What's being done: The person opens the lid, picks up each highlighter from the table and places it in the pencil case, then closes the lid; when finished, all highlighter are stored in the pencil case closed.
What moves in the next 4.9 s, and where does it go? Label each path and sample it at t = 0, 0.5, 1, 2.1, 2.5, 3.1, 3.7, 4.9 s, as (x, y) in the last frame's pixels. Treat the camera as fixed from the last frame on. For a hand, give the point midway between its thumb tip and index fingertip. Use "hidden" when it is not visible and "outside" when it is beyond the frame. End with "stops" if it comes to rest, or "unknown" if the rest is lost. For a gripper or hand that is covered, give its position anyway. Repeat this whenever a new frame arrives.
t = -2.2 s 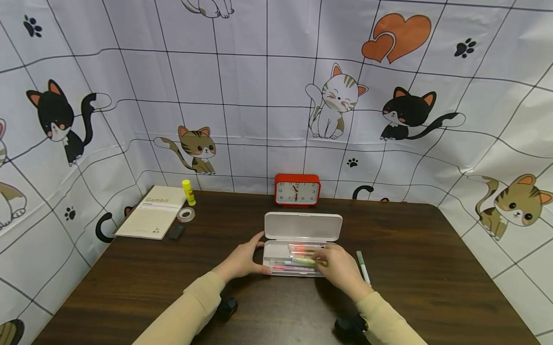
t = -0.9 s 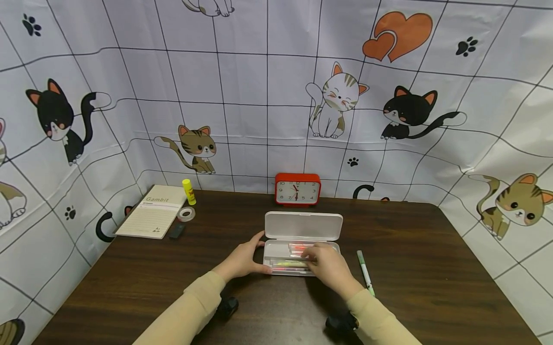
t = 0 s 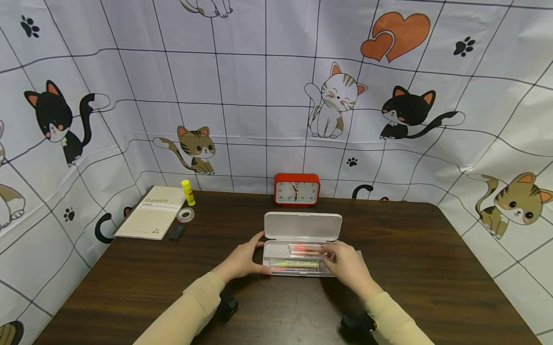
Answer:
green highlighter: (360, 255) (360, 255) (368, 276) (368, 271) (366, 265) (345, 258) (324, 255) (297, 262)
right hand: (317, 257) (339, 259) (355, 265) (366, 273) (363, 266) (343, 259) (323, 258) (296, 261)

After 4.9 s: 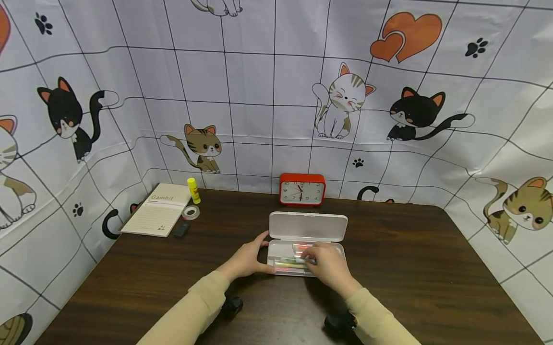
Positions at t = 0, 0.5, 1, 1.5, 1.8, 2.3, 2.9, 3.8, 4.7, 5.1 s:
white plastic pencil case: (308, 245) (308, 245) (308, 245) (308, 245) (308, 245) (308, 245) (308, 245) (308, 247) (308, 255) (308, 256)
right hand: (301, 261) (296, 259) (306, 256) (322, 252) (332, 250) (342, 247) (340, 244) (342, 236) (344, 237) (341, 246)

